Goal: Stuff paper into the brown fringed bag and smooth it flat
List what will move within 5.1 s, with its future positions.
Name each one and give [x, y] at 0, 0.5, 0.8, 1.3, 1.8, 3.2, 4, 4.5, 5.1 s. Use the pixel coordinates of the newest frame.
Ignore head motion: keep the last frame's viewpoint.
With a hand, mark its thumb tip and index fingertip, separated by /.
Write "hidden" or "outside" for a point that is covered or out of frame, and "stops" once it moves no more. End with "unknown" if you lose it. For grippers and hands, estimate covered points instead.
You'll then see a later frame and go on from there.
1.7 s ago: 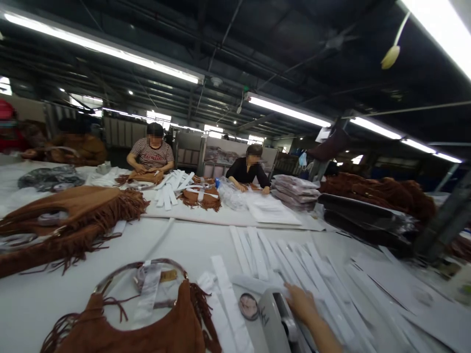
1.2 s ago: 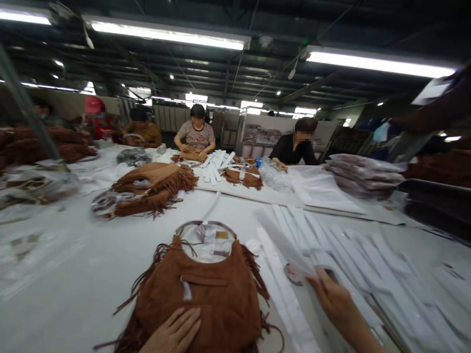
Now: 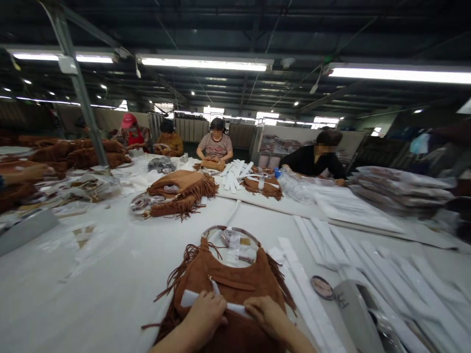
white folded paper strip: [227, 306] [228, 308] [229, 309] [229, 311] [231, 310] [195, 295] [231, 309] stops
long translucent wrapping strip: [234, 245] [234, 245] [234, 245] [234, 245] [234, 245] [234, 233] [226, 292] [227, 286] [226, 291]
left hand: [224, 319]/[224, 310] [218, 311]/[226, 304] [221, 310]/[224, 310] [225, 306]/[224, 308] [226, 300]/[227, 305] [226, 315]/[232, 309] [213, 306]/[223, 305] [221, 334]/[232, 311] [219, 348]/[230, 315]
right hand: [250, 303]/[252, 317] [249, 333]/[257, 309] [249, 327]/[255, 315] [233, 308]/[240, 310] [240, 296]/[241, 307] [231, 233]/[234, 237] [230, 325]/[220, 321] [233, 307]/[226, 297] outside/[222, 328]

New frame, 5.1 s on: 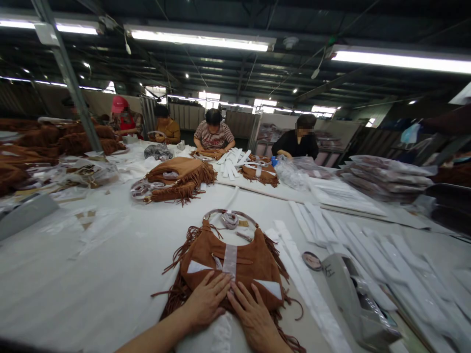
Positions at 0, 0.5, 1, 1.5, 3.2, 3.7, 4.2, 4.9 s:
brown fringed suede bag: [230, 270] [229, 273] [230, 270] [230, 268] [233, 259] stops
left hand: [224, 307]/[234, 282] [210, 304]/[231, 291] [212, 304]/[231, 292] [208, 309]/[231, 294] unknown
right hand: [243, 313]/[227, 292] outside/[223, 339] [229, 333]/[222, 335] [234, 302]/[230, 306] [235, 272]/[231, 261] [223, 286]/[226, 267] [236, 275]/[231, 269] [237, 271]/[237, 261]

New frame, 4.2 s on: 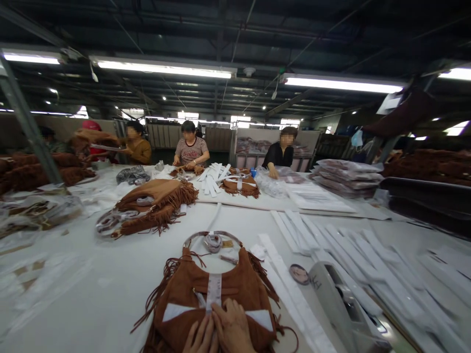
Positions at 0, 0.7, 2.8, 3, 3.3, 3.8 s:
white folded paper strip: [216, 316] [217, 315] [258, 327] stops
piece of clear tape: hidden hidden [381, 338] outside outside [302, 321]
left hand: [214, 347]/[225, 326] [208, 308]/[206, 308] unknown
right hand: [219, 313]/[213, 306] [221, 307]/[219, 294] [377, 326]/[381, 344] unknown

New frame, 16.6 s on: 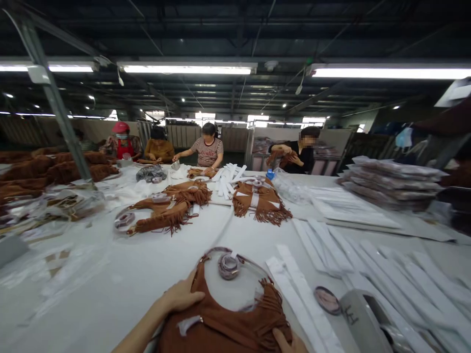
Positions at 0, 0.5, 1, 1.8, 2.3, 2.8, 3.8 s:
brown fringed suede bag: [224, 329] [226, 325] [235, 323] [228, 335] [227, 340] [223, 337] [225, 328]
left hand: [205, 293]/[199, 265] [223, 255]/[222, 243] [230, 242]/[232, 240] [213, 340]/[217, 313] outside unknown

